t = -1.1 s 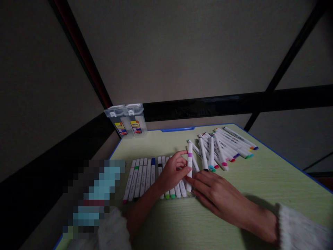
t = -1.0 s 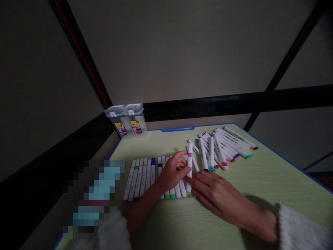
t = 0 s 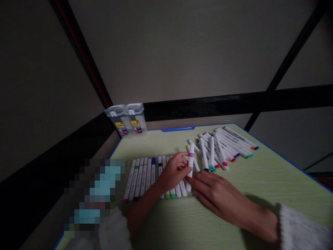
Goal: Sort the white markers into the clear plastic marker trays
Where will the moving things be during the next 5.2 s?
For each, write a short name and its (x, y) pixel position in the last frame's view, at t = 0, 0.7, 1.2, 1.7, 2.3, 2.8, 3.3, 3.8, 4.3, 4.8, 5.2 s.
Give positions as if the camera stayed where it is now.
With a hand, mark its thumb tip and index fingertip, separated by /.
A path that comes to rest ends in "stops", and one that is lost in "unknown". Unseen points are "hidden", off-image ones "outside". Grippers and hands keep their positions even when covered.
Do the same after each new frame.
white marker with purple band: (190, 167) (191, 168) (188, 168) (186, 169) (185, 172) (185, 172) stops
left hand: (192, 169)/(192, 156) (192, 169)/(192, 155) (190, 171)/(178, 144) (190, 173)/(183, 146) (186, 169)/(182, 149) (186, 170)/(182, 149) (184, 170)/(181, 148) (186, 174)/(179, 147) (184, 173)/(180, 149) (184, 173)/(183, 156) (185, 174)/(182, 157)
right hand: (195, 190)/(185, 183) (195, 191)/(184, 183) (195, 191)/(185, 184) (194, 193)/(185, 186) (193, 197)/(185, 188) (193, 197)/(186, 189) (193, 198)/(186, 192) (194, 196)/(189, 195) stops

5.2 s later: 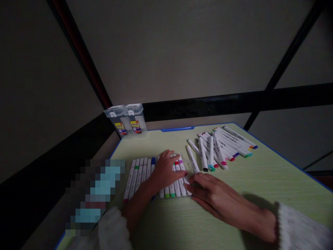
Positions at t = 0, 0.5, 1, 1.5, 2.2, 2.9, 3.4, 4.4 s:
white marker with purple band: (184, 174) (184, 174) (184, 174) (184, 174) (184, 174) (193, 172) (197, 173) (214, 195)
clear plastic hinged marker tray: (157, 178) (157, 178) (157, 178) (157, 178) (157, 178) (167, 179) (171, 180) (178, 199)
white marker with mint green end: (172, 187) (172, 187) (172, 187) (172, 187) (172, 187) (180, 176) (184, 177) (196, 198)
white marker with black band: (159, 169) (159, 169) (159, 169) (159, 169) (159, 169) (171, 178) (174, 179) (184, 199)
left hand: (184, 173)/(181, 157) (185, 174)/(181, 158) (184, 174)/(180, 158) (179, 172)/(175, 153) (146, 156)/(144, 156) (151, 157)/(151, 160) (154, 160)/(156, 163) (162, 169)/(160, 174)
right hand: (192, 195)/(188, 194) (192, 194)/(189, 195) (192, 195)/(187, 194) (193, 197)/(188, 193) (193, 196)/(195, 195) (199, 192)/(204, 191) (207, 196)/(210, 193) (201, 171)/(195, 174)

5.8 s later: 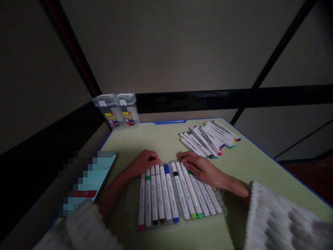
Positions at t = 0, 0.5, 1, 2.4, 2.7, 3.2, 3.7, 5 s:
white marker with mint green end: (190, 190) (192, 189) (196, 188) (162, 178) (152, 182) (150, 188) (151, 190) (151, 196)
left hand: (161, 162)/(158, 166) (160, 162)/(158, 166) (161, 158)/(160, 161) (165, 161)/(163, 153) (156, 160)/(154, 157) (153, 163)/(151, 161) (154, 163)/(151, 166) (165, 164)/(171, 165)
right hand: (185, 164)/(180, 167) (185, 161)/(181, 164) (187, 158)/(190, 162) (182, 162)/(177, 161) (180, 166)/(175, 167) stops

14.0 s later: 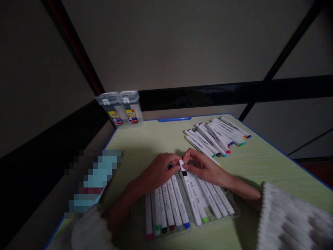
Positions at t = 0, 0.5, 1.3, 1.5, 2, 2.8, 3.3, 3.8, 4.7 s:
white marker with black band: (190, 192) (189, 191) (190, 192) (190, 192) (192, 190) (198, 189) stops
left hand: (178, 167)/(182, 162) (180, 166)/(182, 163) (180, 165)/(183, 164) (180, 166)/(183, 163) (179, 164)/(183, 161) (179, 166)/(183, 169) (182, 174)/(191, 178) (182, 178)/(197, 184) (186, 181)/(197, 185)
right hand: (182, 166)/(185, 165) (182, 166)/(185, 165) (182, 169)/(184, 162) (183, 170)/(185, 161) (184, 165)/(186, 158) (184, 162)/(182, 161) (186, 161)/(183, 163) (186, 162)/(183, 165) (188, 163)/(183, 167)

